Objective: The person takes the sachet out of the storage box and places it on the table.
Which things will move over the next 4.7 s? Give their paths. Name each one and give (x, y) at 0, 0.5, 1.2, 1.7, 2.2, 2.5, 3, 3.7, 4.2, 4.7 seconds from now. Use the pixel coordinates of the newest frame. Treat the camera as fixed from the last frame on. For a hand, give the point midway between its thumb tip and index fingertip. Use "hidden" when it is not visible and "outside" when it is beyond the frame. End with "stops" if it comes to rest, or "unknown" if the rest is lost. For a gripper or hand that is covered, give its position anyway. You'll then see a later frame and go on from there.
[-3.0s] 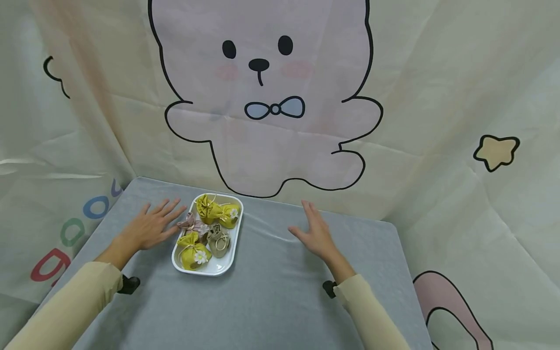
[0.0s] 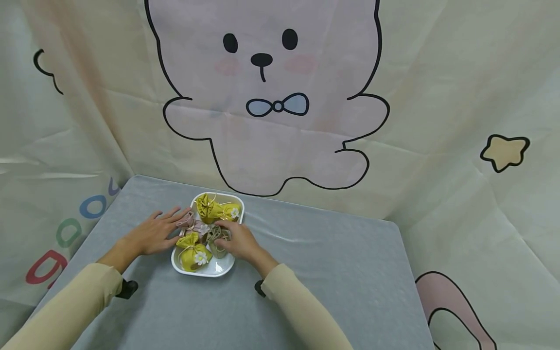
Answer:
beige drawstring sachet: (217, 241) (216, 241) (218, 244) (220, 245) (223, 241) (226, 236) (242, 226) (272, 225) (283, 227) (285, 229)
right hand: (217, 233) (215, 236) (219, 235) (221, 233) (222, 228) (226, 224) (245, 213) (276, 215) (289, 216) (292, 216)

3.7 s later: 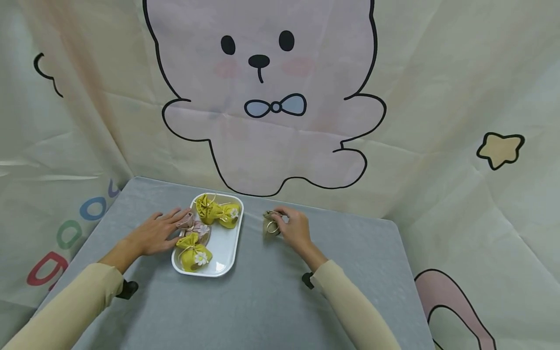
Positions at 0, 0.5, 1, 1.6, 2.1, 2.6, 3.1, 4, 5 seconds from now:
beige drawstring sachet: (271, 225) (282, 226) stops
right hand: (275, 214) (287, 215) (291, 216) (283, 210) (261, 207) (239, 209) (219, 218) (194, 234) (185, 244)

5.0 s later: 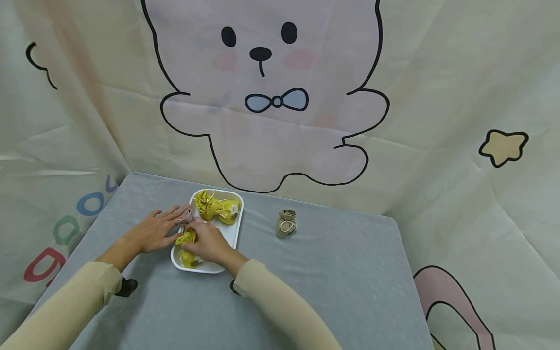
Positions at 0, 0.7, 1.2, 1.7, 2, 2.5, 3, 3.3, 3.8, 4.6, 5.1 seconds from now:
yellow sachet with white flower: (188, 251) (189, 251) (191, 251) (194, 246) (197, 242) (205, 234) (220, 223) (233, 215) (253, 209) (260, 214) (259, 219)
right hand: (184, 241) (186, 242) (189, 241) (194, 236) (197, 231) (206, 222) (223, 211) (240, 202) (259, 198) (266, 205) (263, 209)

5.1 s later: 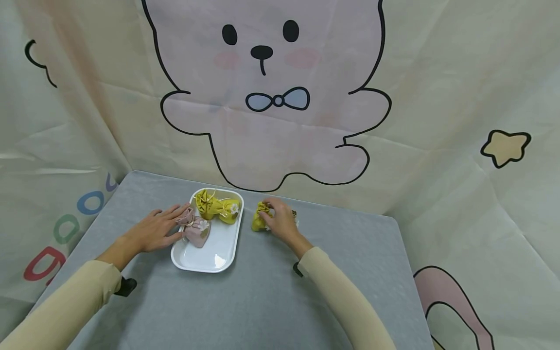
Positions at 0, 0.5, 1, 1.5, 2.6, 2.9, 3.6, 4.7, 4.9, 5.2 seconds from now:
right hand: (264, 209) (257, 202) (229, 204) (207, 211) (187, 215) (183, 218) (187, 222) (194, 220) stops

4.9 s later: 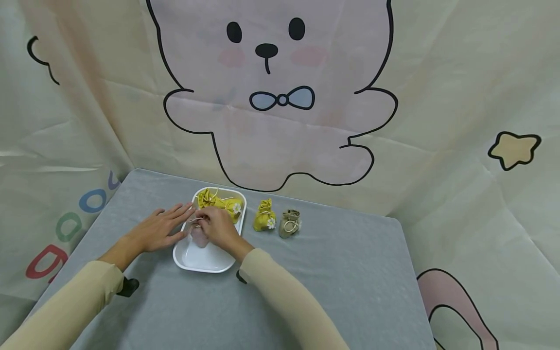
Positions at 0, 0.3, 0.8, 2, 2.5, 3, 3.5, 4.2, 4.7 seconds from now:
pink drawstring sachet: (199, 233) (200, 234) (206, 234) (247, 227) (258, 235) (260, 241) (260, 243) (254, 243) (254, 243)
right hand: (199, 219) (200, 219) (207, 217) (253, 213) (264, 222) (266, 230) (264, 231) (258, 224) (243, 213)

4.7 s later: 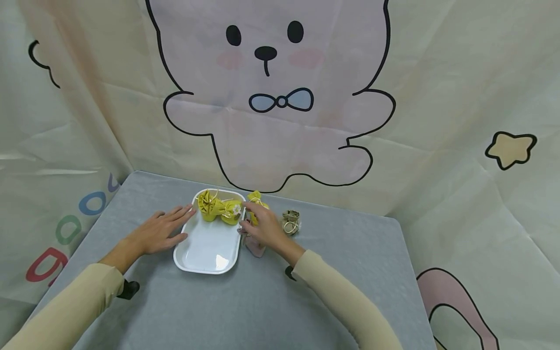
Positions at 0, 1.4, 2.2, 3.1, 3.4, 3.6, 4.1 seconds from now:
right hand: (243, 214) (217, 208) (218, 206) (227, 205) (229, 205) (230, 205) (242, 204)

